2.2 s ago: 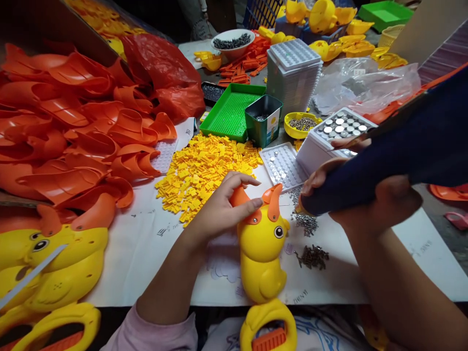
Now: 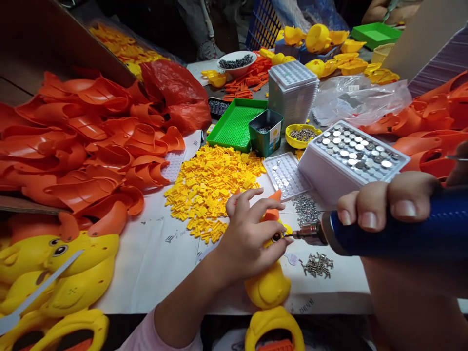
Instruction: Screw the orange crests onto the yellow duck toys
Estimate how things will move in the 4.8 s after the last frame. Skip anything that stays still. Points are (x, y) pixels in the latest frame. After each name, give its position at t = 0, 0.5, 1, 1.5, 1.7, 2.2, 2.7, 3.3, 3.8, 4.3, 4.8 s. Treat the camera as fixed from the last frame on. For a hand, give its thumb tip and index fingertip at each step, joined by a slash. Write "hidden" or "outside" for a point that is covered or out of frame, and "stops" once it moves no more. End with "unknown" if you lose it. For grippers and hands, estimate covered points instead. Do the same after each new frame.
blue electric screwdriver: (395, 226) (399, 222) (396, 222) (394, 223) (398, 223) (398, 226) (406, 214) (400, 216) (386, 218) (374, 216) (404, 235)
left hand: (285, 235)/(284, 235) (282, 231)/(285, 236) (284, 231)/(285, 234) (286, 230)/(286, 234) (285, 230)/(283, 238) (284, 232)/(281, 235) (257, 198)/(257, 201) (267, 202)/(265, 207) (269, 205)/(268, 209) (275, 205)/(273, 209) (274, 215)/(273, 218)

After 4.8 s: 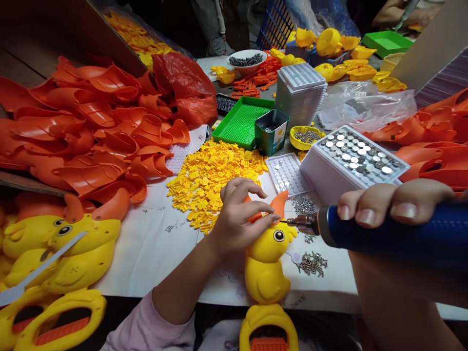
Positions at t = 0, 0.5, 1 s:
blue electric screwdriver: (395, 231) (384, 225) (401, 219)
left hand: (274, 211)/(272, 214) (276, 217)/(277, 224) (290, 235)/(273, 208)

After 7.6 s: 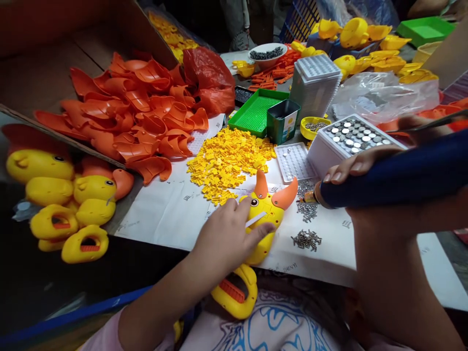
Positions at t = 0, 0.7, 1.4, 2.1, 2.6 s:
blue electric screwdriver: hidden (409, 124) (343, 164) (351, 199) (346, 196)
yellow duck toy with orange beak and white tab: (252, 244) (261, 234) (259, 227) (258, 234) (257, 236)
left hand: (269, 219)/(250, 198) (266, 176)/(261, 168) (258, 176)/(260, 171) (281, 209)/(275, 210) (280, 206)/(276, 211)

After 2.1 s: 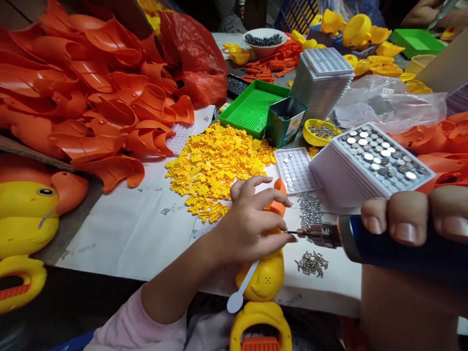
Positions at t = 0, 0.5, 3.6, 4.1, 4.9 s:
blue electric screwdriver: (399, 246) (395, 243) (396, 250) (431, 263) outside
yellow duck toy with orange beak and white tab: (262, 271) (260, 272) (266, 275) (272, 279) (271, 290)
left hand: (290, 236)/(281, 237) (288, 232)/(282, 237) (267, 199)/(268, 196) (272, 206)/(270, 209) (307, 276)/(309, 266)
right hand: outside outside (383, 272)/(370, 270) unknown

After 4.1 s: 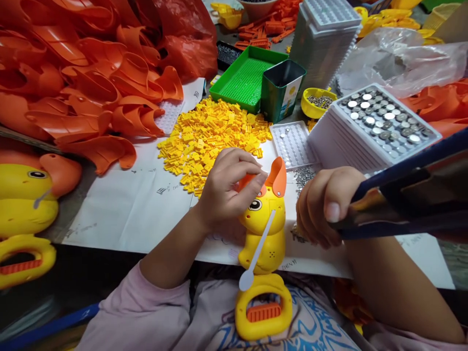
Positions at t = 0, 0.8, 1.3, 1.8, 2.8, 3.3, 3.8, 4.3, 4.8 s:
blue electric screwdriver: (423, 207) outside outside outside outside outside hidden hidden hidden
yellow duck toy with orange beak and white tab: (263, 244) (264, 255) (268, 252) (270, 252) (265, 250) (265, 250) (275, 253) (266, 244) (266, 242)
left hand: (263, 176)/(262, 180) (299, 241)/(302, 232) (322, 240)/(307, 231) (320, 230)/(296, 229) (314, 225)/(296, 224) (313, 223)/(300, 223) (326, 233)/(312, 193) (270, 169)/(268, 178) (270, 171)/(257, 189)

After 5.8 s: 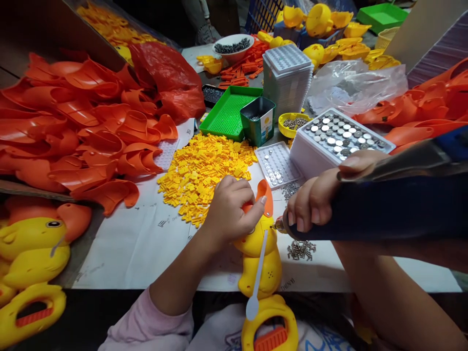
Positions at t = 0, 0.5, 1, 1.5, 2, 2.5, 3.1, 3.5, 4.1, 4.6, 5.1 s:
blue electric screwdriver: (380, 200) (404, 189) (399, 141) (399, 143) (422, 142) (413, 160) (424, 210) (425, 214) (412, 216) (415, 214) (416, 213)
yellow duck toy with orange beak and white tab: (261, 264) (259, 266) (256, 269) (253, 280) (238, 267) (246, 262) (248, 265) stops
left hand: (262, 198)/(249, 213) (267, 215)/(259, 205) (257, 219)/(250, 199) (223, 223)/(228, 188) (205, 192)/(212, 169) (247, 188)/(234, 173) (273, 230)/(273, 226) (269, 226)/(273, 229) (270, 226)/(271, 229) (268, 225)/(268, 228) (262, 216)/(264, 220)

